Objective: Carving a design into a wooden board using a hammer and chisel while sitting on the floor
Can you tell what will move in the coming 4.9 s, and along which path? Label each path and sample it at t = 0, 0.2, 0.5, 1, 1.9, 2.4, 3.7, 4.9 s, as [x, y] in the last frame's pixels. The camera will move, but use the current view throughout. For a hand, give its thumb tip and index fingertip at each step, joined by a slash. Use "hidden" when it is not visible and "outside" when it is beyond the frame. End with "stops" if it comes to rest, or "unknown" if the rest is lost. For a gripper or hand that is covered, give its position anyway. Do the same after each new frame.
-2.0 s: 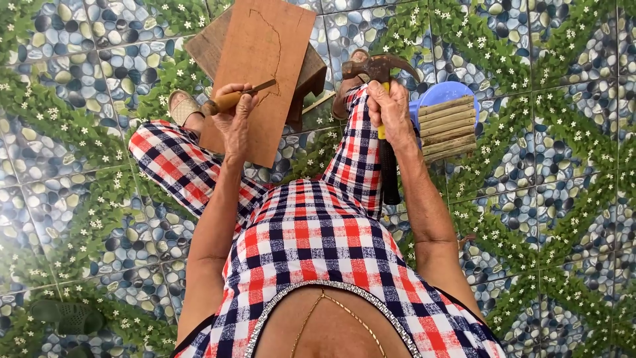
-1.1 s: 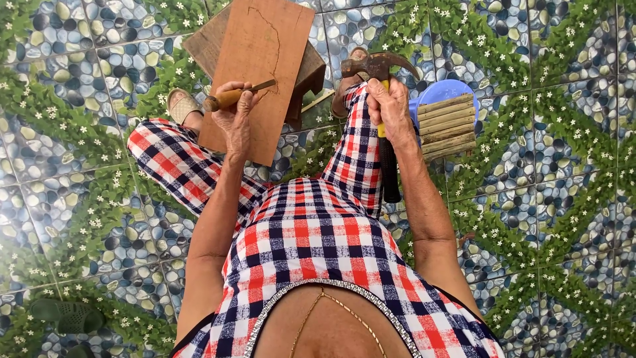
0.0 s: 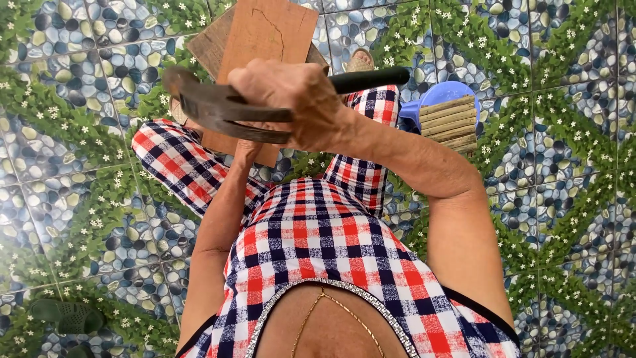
claw hammer with yellow and black handle: [288, 92] [325, 78] [299, 88] [357, 80] [391, 118] [391, 117] [288, 93] [347, 89]
left hand: [261, 88]/[257, 94] [271, 90]/[258, 85] [270, 88]/[262, 91] [247, 99]/[241, 94] [243, 96]/[237, 90] [244, 95]/[239, 88] [271, 135]/[299, 113] [254, 86]/[246, 82]
right hand: [232, 108]/[244, 93] [239, 76]/[251, 71] [226, 113]/[245, 98] [319, 63]/[320, 57] [375, 77]/[373, 88] [375, 77]/[373, 87] [257, 108]/[254, 86] [290, 80]/[288, 66]

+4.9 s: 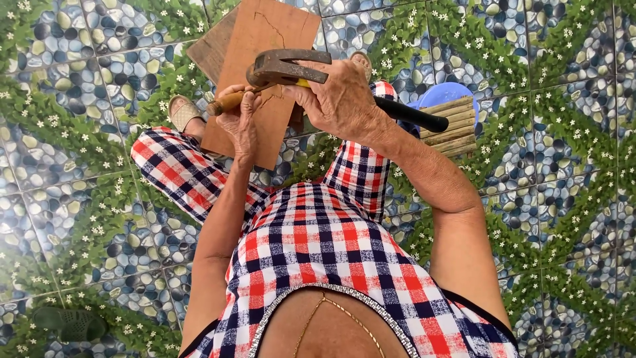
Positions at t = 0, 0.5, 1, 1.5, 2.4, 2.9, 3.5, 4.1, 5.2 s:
claw hammer with yellow and black handle: [343, 94] [338, 95] [320, 91] [341, 95] [345, 99] [345, 98] [342, 97] [314, 97] [339, 100]
left hand: [250, 93]/[243, 89] [258, 89]/[249, 88] [256, 89]/[249, 94] [254, 95]/[245, 91] [259, 93]/[252, 89] [259, 88]/[249, 84] [264, 92]/[256, 93] [271, 94]/[262, 89] [264, 93]/[253, 88]
right hand: [285, 87]/[283, 73] [278, 88]/[278, 66] [248, 106]/[250, 103] [281, 85]/[284, 66] [287, 91]/[287, 81] [284, 89]/[280, 72] [279, 79]/[284, 77] [248, 103]/[260, 99] [285, 91]/[284, 80]

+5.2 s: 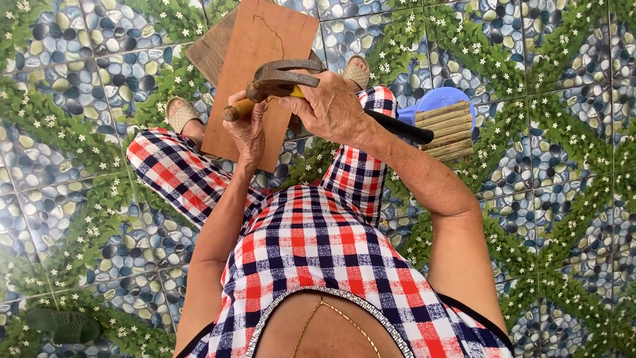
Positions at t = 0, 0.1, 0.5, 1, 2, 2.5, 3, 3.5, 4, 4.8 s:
claw hammer with yellow and black handle: [336, 103] [335, 104] [321, 114] [335, 105] [332, 108] [338, 107] [340, 103] [340, 105] [322, 101] [334, 103]
left hand: [261, 95]/[251, 90] [262, 96]/[252, 92] [269, 101]/[259, 93] [258, 96]/[249, 93] [264, 98]/[258, 98] [263, 100]/[260, 100] [259, 96]/[248, 91] [261, 95]/[251, 94] [258, 99]/[252, 99] [255, 96]/[248, 99]
right hand: [282, 94]/[282, 83] [281, 94]/[281, 84] [265, 124]/[264, 116] [281, 101]/[285, 89] [273, 102]/[276, 86] [262, 115]/[272, 113] [283, 97]/[286, 88] [279, 98]/[282, 88] [244, 117]/[249, 105] [268, 102]/[270, 77]

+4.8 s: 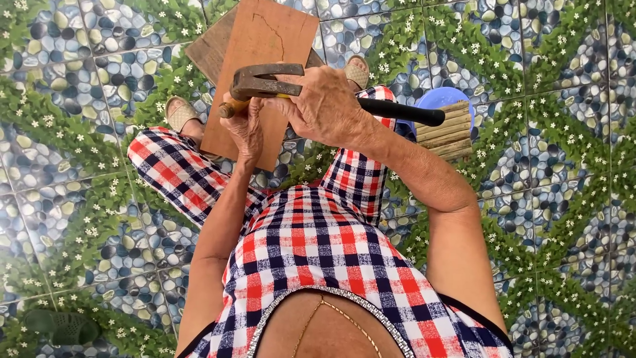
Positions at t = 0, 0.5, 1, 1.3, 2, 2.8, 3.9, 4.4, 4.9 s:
claw hammer with yellow and black handle: [334, 100] [333, 100] [316, 94] [327, 91] [333, 96] [301, 98] [343, 98] [336, 99] [374, 145]
left hand: [255, 94]/[248, 97] [260, 93]/[251, 95] [259, 92]/[252, 96] [259, 91]/[253, 96] [258, 93]/[249, 94] [265, 92]/[255, 93] [266, 95]/[261, 90] [264, 94]/[261, 89] [246, 98]/[240, 95]
right hand: [268, 99]/[270, 74] [262, 98]/[269, 82] [237, 111]/[244, 94] [244, 93]/[260, 78] [269, 95]/[289, 93] [246, 110]/[253, 102] [256, 113]/[268, 100] [260, 98]/[268, 103] [349, 102]/[352, 106]

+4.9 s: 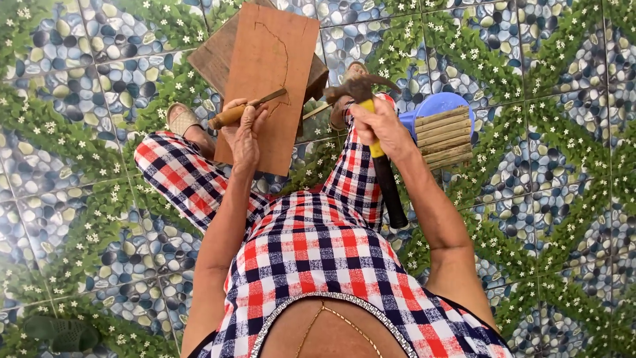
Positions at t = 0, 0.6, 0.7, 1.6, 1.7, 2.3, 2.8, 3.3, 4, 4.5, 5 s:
claw hammer with yellow and black handle: [378, 151] [385, 153] [384, 153] [386, 154] [387, 153] [360, 157] [318, 154] stops
wooden-handled chisel: [247, 107] [194, 102] [207, 89] [216, 124] [216, 132] [183, 149] [172, 156] [178, 153] [179, 146] [184, 144] [190, 145]
carved reddish wooden board: [267, 88] [267, 88] [267, 88] [274, 87] [275, 90] [240, 82] [231, 80] [242, 79] [237, 72] [242, 78] [253, 81]
left hand: [250, 105]/[244, 101] [201, 91]/[198, 92] [214, 89]/[208, 92] [251, 138]/[243, 116] [248, 143]/[240, 119] [219, 154]/[197, 119] [212, 163]/[190, 132] [215, 162]/[197, 132] [217, 151]/[198, 122] [220, 152]/[202, 117] [226, 154]/[208, 117]
right hand: [352, 108]/[355, 112] [373, 110]/[377, 117] [373, 112]/[377, 118] [379, 111]/[382, 115] [380, 112]/[383, 116] [331, 132]/[336, 134] [289, 114]/[297, 112] [317, 140]/[325, 84] [318, 126]/[317, 127] [317, 111]/[328, 79] [316, 136]/[303, 117]

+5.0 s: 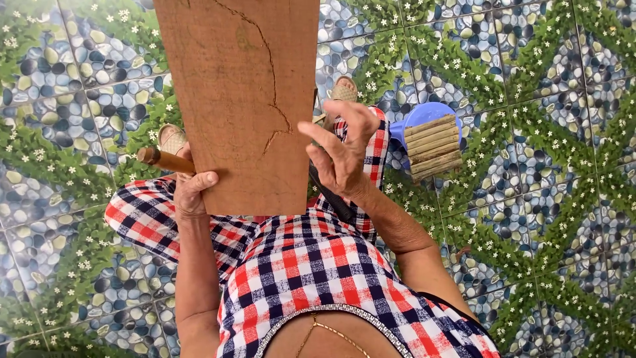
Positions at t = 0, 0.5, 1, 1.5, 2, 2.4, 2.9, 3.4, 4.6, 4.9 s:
claw hammer with yellow and black handle: [315, 174] [315, 174] [315, 174] [315, 174] [313, 168] [335, 152] [328, 159] [341, 161] [366, 154] [367, 155]
wooden-handled chisel: [184, 166] [190, 166] [192, 162] [200, 159] [197, 161] [193, 163] [198, 157] [162, 146] [236, 135] [238, 134]
carved reddish wooden board: [244, 101] [254, 105] [257, 104] [251, 98] [240, 107] [234, 114] [239, 118] stops
left hand: [221, 174]/[201, 138] [225, 177]/[206, 140] [228, 170]/[211, 132] [220, 153]/[217, 139] [217, 156]/[216, 147] [213, 155]/[213, 149] [219, 146]/[217, 147] [173, 142]/[165, 145] [243, 131]/[234, 128] [244, 129]/[236, 126]
right hand: [310, 152]/[296, 134] [318, 119]/[334, 78] [315, 121]/[328, 82] [300, 105]/[307, 73] [295, 143]/[301, 141] [322, 140]/[321, 136] [315, 152]/[313, 144] [332, 158]/[329, 153] [351, 150]/[356, 151] [351, 150]/[357, 151]

